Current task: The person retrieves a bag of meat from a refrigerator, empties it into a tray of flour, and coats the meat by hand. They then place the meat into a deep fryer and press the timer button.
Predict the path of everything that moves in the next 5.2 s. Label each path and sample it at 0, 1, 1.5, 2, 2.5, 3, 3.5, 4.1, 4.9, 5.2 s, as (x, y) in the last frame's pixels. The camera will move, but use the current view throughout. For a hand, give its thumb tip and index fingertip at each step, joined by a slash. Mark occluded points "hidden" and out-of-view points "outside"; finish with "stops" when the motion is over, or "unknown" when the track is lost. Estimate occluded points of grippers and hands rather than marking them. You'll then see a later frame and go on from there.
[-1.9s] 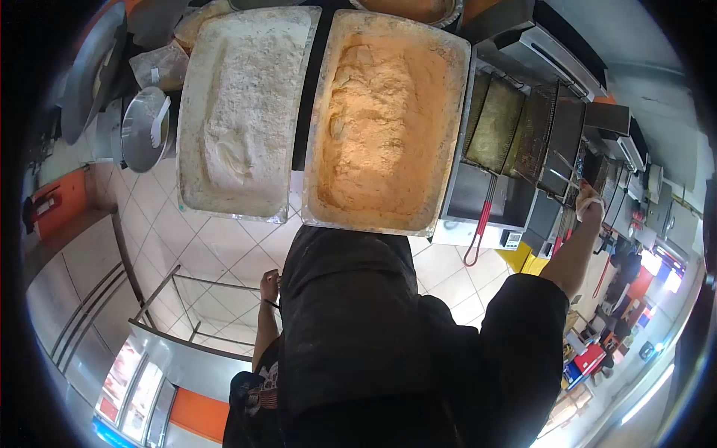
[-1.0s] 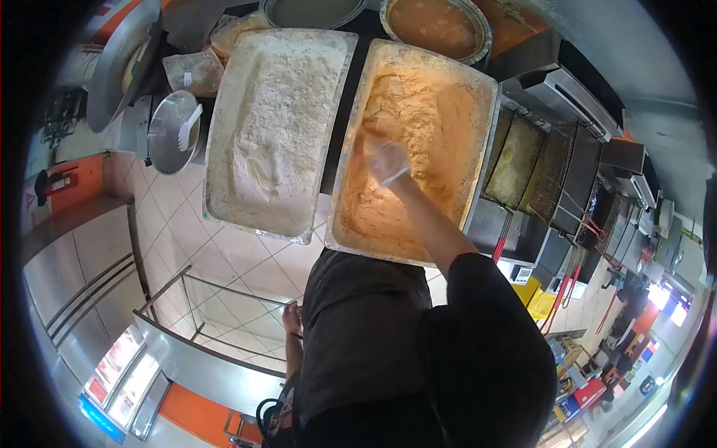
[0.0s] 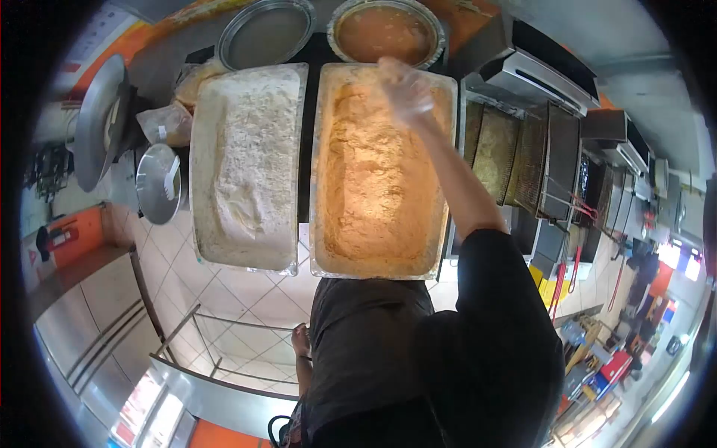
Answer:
left hand: (305, 329)/(303, 326) (311, 332)/(311, 331) (317, 343)/(316, 341) (315, 340)/(313, 338) unknown
right hand: (390, 77)/(390, 65) (347, 160)/(348, 135) (343, 129)/(352, 127) (357, 107)/(349, 100) (373, 32)/(374, 37) (349, 161)/(351, 130) (358, 138)/(363, 119) (371, 136)/(371, 118) (402, 76)/(400, 73) (407, 49)/(409, 45)

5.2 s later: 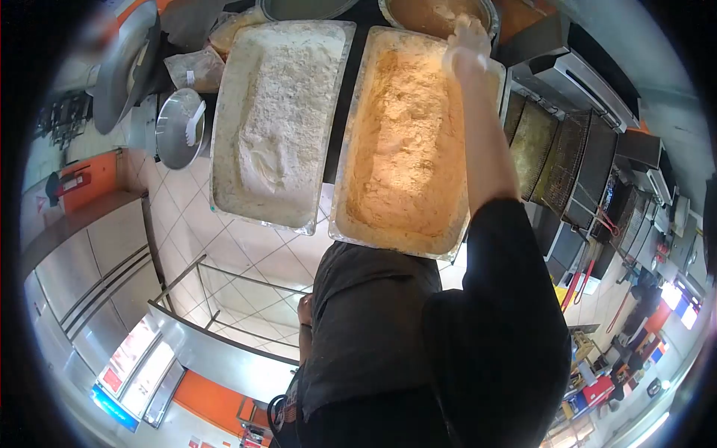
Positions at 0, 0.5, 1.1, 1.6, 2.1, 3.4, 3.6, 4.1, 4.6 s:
right hand: (462, 27)/(463, 23) (399, 161)/(404, 126) (390, 116)/(391, 97) (414, 126)/(419, 125) (430, 140)/(430, 122) (458, 26)/(465, 24) (479, 30)/(489, 28) (469, 22)/(481, 13) (404, 26)/(409, 20)

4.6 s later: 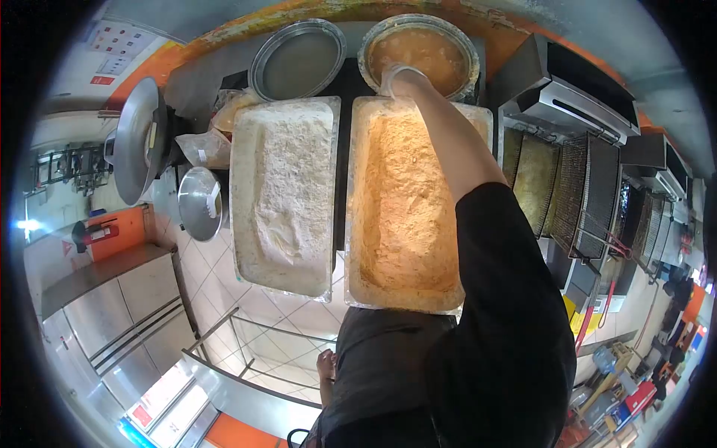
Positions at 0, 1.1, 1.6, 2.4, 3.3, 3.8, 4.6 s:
round metal mesh strainer: (418, 58) (419, 58) (418, 58) (417, 54) (402, 57) (401, 55) (396, 55)
left hand: (329, 353)/(330, 351) (337, 356)/(337, 354) (312, 345)/(310, 341) (322, 270)/(322, 262) (330, 359)/(328, 355) (337, 359)/(335, 354) (329, 359)/(325, 355)
right hand: (387, 89)/(392, 80) (386, 92)/(388, 88) (393, 94)/(390, 94) (391, 86)/(387, 80) (379, 77)/(376, 72) (376, 76)/(371, 69) (370, 89)/(367, 82)

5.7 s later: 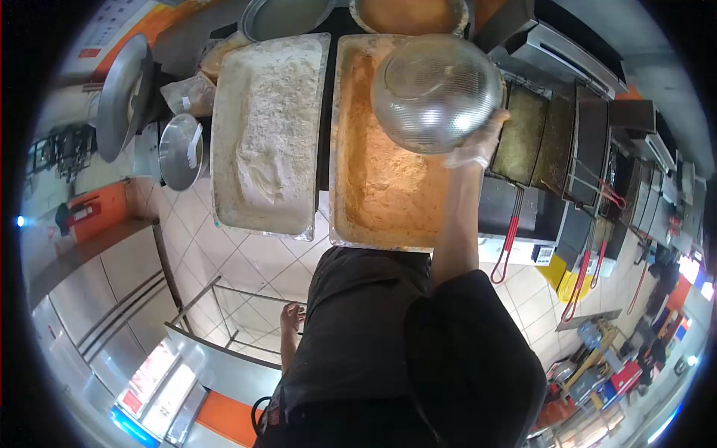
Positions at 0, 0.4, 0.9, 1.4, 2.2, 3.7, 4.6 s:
round metal mesh strainer: (436, 93) (427, 29) (401, 18) (408, 9) stops
batch of raw meat strips: (407, 72) (411, 102) (411, 102) (411, 102) (411, 102) (411, 94) (389, 75)
left hand: (297, 305)/(296, 302) (304, 303)/(303, 299) (312, 305)/(310, 303) (303, 297)/(303, 293) (308, 300)/(307, 296) (296, 279)/(295, 276) (300, 296)/(298, 293)
right hand: (511, 113)/(481, 94) (448, 18)/(457, 12) (388, 27)/(399, 24) (390, 153)/(414, 144) (373, 177)/(403, 159) (389, 134)/(425, 106) (388, 87)/(413, 75)

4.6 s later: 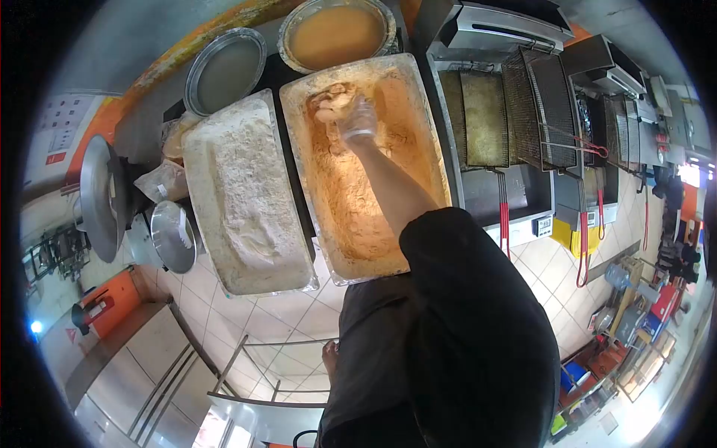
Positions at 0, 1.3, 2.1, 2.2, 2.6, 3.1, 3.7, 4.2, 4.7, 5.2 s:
left hand: (324, 338)/(323, 335) (337, 345)/(334, 341) (352, 351)/(349, 348) (353, 351)/(350, 348) (351, 348)/(348, 345) (350, 346)/(347, 342) (344, 340)/(342, 338) (342, 340)/(340, 336) (342, 342)/(339, 338) (337, 338)/(336, 334)
right hand: (342, 119)/(362, 99) (341, 121)/(352, 110) (346, 128)/(337, 106) (340, 115)/(349, 91) (327, 111)/(335, 93) (363, 127)/(373, 105) (353, 163)/(351, 139) (375, 186)/(379, 155) (337, 128)/(354, 94) (359, 121)/(366, 99)

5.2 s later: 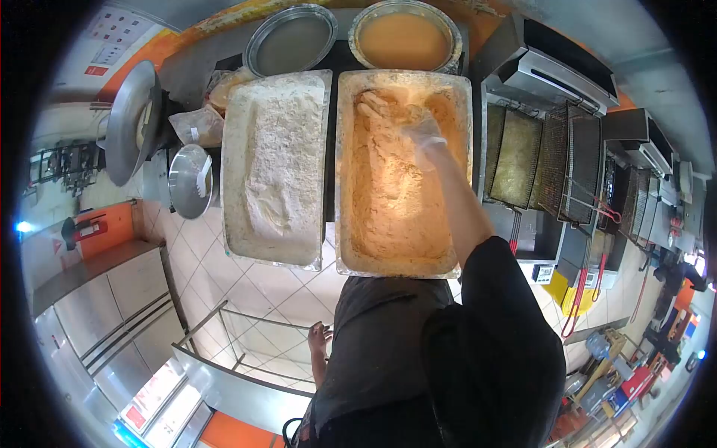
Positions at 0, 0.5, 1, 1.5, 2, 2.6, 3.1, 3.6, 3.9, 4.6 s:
handful of breaded meat strips: (414, 114) (421, 114) (412, 119) (414, 113) (411, 112) (426, 111) (425, 114) (433, 116) (433, 112) (504, 157)
left hand: (320, 325)/(320, 322) (321, 327)/(320, 324) (321, 326)/(320, 323) (319, 325)/(317, 319) (319, 323)/(318, 319) (321, 326)/(321, 322) (319, 323)/(319, 320) (319, 323)/(319, 320) (317, 322)/(318, 318) (313, 304)/(316, 300)
right hand: (405, 127)/(417, 109) (412, 119)/(422, 102) (422, 146)/(419, 131) (399, 129)/(408, 97) (402, 127)/(399, 116) (421, 118)/(417, 113) (412, 126)/(427, 113) (424, 120)/(421, 113) (430, 137)/(429, 124) (506, 157)/(511, 148)

